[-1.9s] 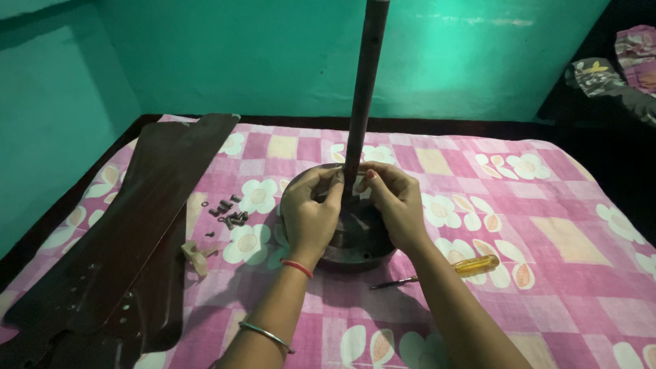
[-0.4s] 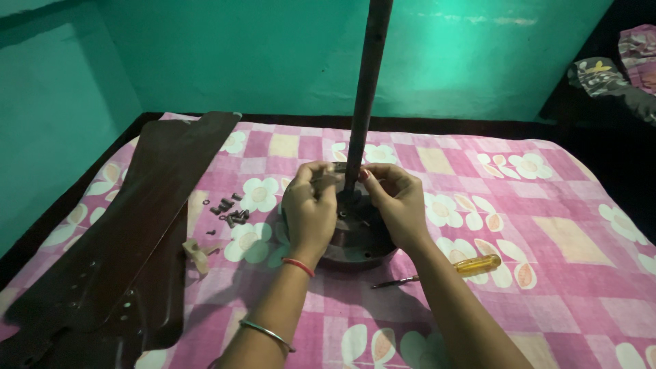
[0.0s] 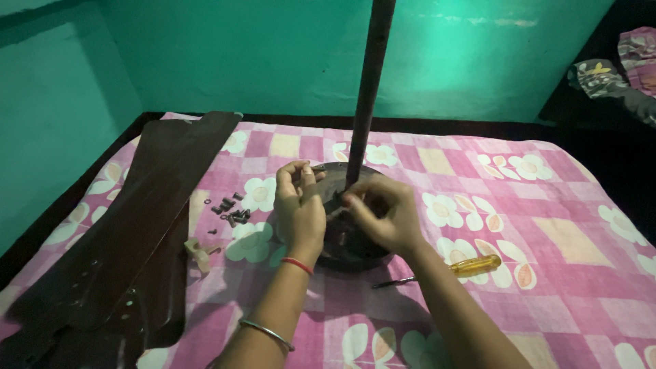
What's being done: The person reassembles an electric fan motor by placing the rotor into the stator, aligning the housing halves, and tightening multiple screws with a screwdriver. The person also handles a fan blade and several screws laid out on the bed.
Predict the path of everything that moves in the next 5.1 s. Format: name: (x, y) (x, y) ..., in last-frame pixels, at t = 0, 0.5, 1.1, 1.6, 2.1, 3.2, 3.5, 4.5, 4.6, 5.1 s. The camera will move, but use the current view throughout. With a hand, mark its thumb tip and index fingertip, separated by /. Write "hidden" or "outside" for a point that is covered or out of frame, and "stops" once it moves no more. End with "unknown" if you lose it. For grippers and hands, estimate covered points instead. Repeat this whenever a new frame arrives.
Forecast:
yellow-handled screwdriver: (454, 271) (454, 271) (454, 271) (454, 271) (454, 271) (454, 271) (454, 271) (454, 271) (454, 271) (436, 280)
long dark bolt: (334, 205) (329, 206) (290, 235) (227, 238) stops
thin metal split pin: (319, 169) (312, 174) hidden hidden hidden (214, 254) stops
left hand: (307, 168)/(309, 163) (302, 170)/(305, 165) (227, 191)/(227, 193) (221, 226)/(209, 222) (220, 203)/(215, 205) (285, 189)/(294, 183) (287, 190)/(295, 184) (280, 201)/(285, 190) (284, 202)/(283, 189) (295, 200)/(283, 181)
right hand: (351, 200)/(351, 197) (347, 214)/(336, 205) (281, 240)/(274, 235) (242, 235)/(239, 234) (239, 230)/(234, 221) (383, 197)/(382, 187) (385, 197)/(385, 187) (377, 201)/(376, 178) (385, 197)/(385, 178) (425, 293)/(431, 284)

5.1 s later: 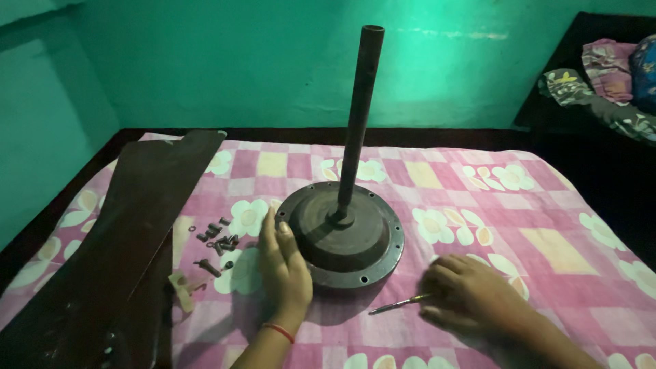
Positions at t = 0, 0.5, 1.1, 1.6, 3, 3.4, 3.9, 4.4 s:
round motor housing with silver rotor ring: (343, 291) (343, 291) (343, 291) (343, 291) (351, 284) (348, 286) (355, 283) (344, 285)
yellow-handled screwdriver: (430, 296) (450, 279) (460, 271) (461, 270) (449, 269) (446, 265) (438, 274) (422, 296)
left hand: (283, 226)/(270, 205) (318, 232)/(313, 208) (320, 233)/(324, 221) (321, 234)/(324, 221) (374, 282)/(361, 231) (363, 289)/(355, 236) (367, 266)/(338, 216) (376, 283)/(348, 219)
right hand: (422, 314)/(427, 303) (466, 294)/(456, 278) (469, 280)/(461, 264) (474, 277)/(467, 267) (462, 292)/(445, 260) (462, 284)/(447, 260) (453, 295)/(440, 273) (434, 315)/(421, 288)

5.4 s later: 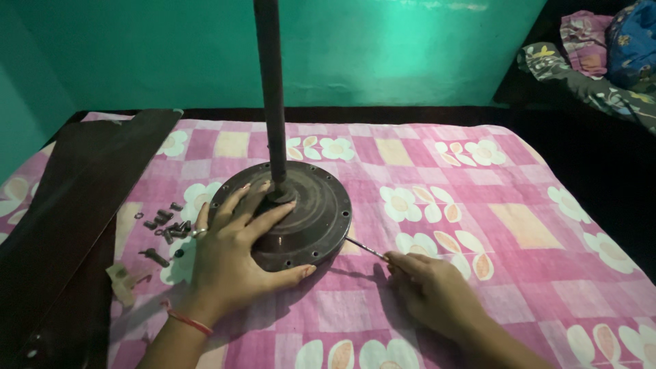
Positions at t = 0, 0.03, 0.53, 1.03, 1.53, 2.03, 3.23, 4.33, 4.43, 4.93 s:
dark fan motor cover with rod and stator: (282, 203) (282, 203) (283, 207) (280, 203) (282, 205) (283, 208) (281, 214) (278, 217) (277, 212) (281, 217)
round motor housing with silver rotor ring: (305, 269) (305, 269) (304, 272) (301, 272) (299, 274) (292, 277) (280, 279) (280, 284) (279, 281) (278, 288)
yellow-handled screwdriver: (390, 260) (388, 262) (393, 261) (397, 245) (394, 252) (392, 247) (412, 244) stops
left hand: (310, 274)/(292, 207) (310, 274)/(292, 207) (328, 261)/(307, 207) (322, 265)/(304, 210) (310, 220)/(263, 170) (290, 146)/(294, 166) (214, 201)/(229, 184) (180, 206)/(226, 186) (184, 205)/(226, 185) (188, 206)/(232, 189)
right hand: (398, 281)/(387, 258) (397, 281)/(387, 261) (399, 287)/(382, 254) (404, 271)/(392, 238) (392, 255)/(383, 257) (393, 275)/(391, 250) (286, 129)/(267, 162) (305, 140)/(286, 180) stops

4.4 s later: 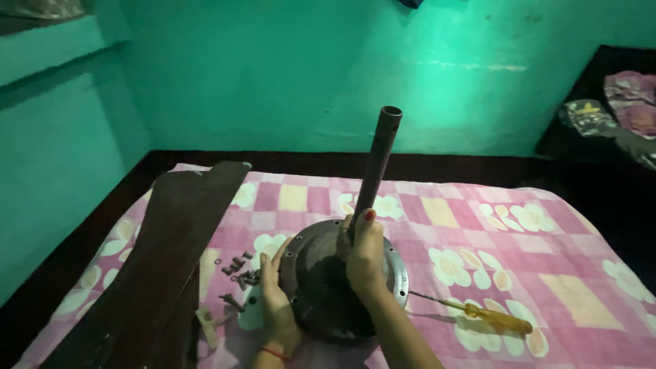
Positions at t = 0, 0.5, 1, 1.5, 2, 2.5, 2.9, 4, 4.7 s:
round motor housing with silver rotor ring: (342, 336) (342, 343) (352, 340) (363, 338) (336, 337) (343, 336) (344, 339) (348, 332) (348, 337)
yellow-handled screwdriver: (472, 310) (472, 310) (472, 310) (465, 296) (463, 340) (488, 312) (479, 314) (407, 353) (469, 332)
left hand: (262, 256)/(295, 239) (265, 256)/(299, 242) (311, 248)/(312, 238) (365, 209)/(356, 219) (335, 201)/(339, 234) (335, 194)/(341, 231) (335, 202)/(340, 235) (353, 199)/(348, 220) (351, 198)/(351, 221)
right hand: (374, 215)/(350, 243) (371, 211)/(351, 243) (370, 212)/(354, 247) (428, 304)/(427, 294) (421, 345)/(404, 334) (440, 306)/(432, 299) (433, 305)/(422, 296) (396, 358)/(385, 351) (415, 341)/(407, 320)

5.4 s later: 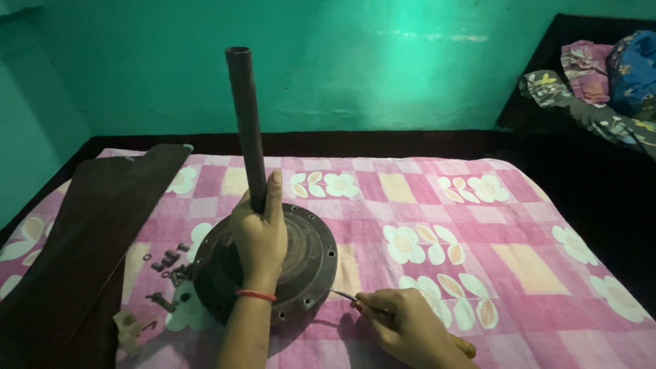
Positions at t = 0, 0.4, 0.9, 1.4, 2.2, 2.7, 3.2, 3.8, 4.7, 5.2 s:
dark fan motor cover with rod and stator: (266, 254) (266, 255) (266, 258) (262, 257) (289, 261) (417, 302) (424, 279) (424, 256) (435, 232) (445, 220)
round motor housing with silver rotor ring: (284, 324) (283, 323) (284, 326) (271, 330) (281, 294) (287, 273) stops
yellow-handled screwdriver: (400, 320) (400, 320) (359, 305) (407, 293) (433, 307) stops
left hand: (278, 176)/(282, 206) (280, 178)/(283, 213) (274, 175)/(282, 203) (280, 189)/(281, 223) (279, 169)/(276, 220) (455, 220)/(435, 266) (435, 177)/(425, 220) (458, 176)/(418, 214) (450, 164)/(436, 186) (450, 164)/(442, 161)
right hand: (366, 313)/(356, 300) (366, 314)/(355, 301) (350, 298)/(345, 306) (358, 306)/(352, 288) (383, 292)/(378, 257) (525, 247)/(434, 228) (516, 249)/(450, 256) (544, 271)/(463, 239) (488, 218)/(478, 250) (513, 192)/(484, 223)

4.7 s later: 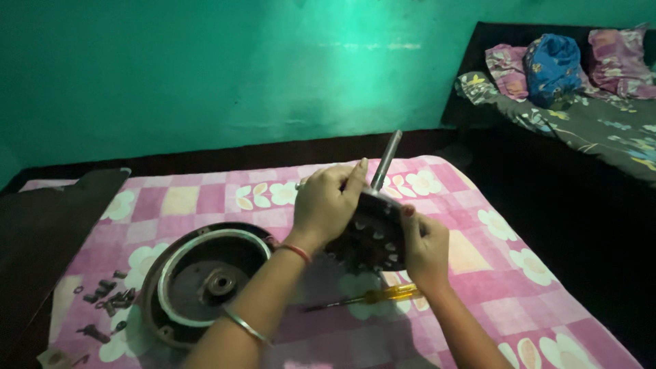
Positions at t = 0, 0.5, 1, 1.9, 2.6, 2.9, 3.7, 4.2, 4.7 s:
dark fan motor cover with rod and stator: (364, 225) (376, 214) (393, 211) (386, 208) (390, 203) (390, 205) (385, 207) (382, 207) (380, 209)
left hand: (366, 163)/(361, 184) (373, 162)/(368, 160) (407, 217)/(374, 162) (407, 254)/(347, 178) (421, 238)/(339, 192) (428, 235)/(344, 183) (400, 241)/(401, 180) (416, 238)/(357, 173) (416, 244)/(363, 180)
right hand: (407, 207)/(405, 237) (429, 182)/(411, 212) (456, 186)/(428, 192) (384, 144)/(374, 160) (382, 141)/(376, 161) (384, 142)/(379, 163) (376, 144)/(372, 159) (372, 145)/(370, 160) (365, 148)/(368, 163)

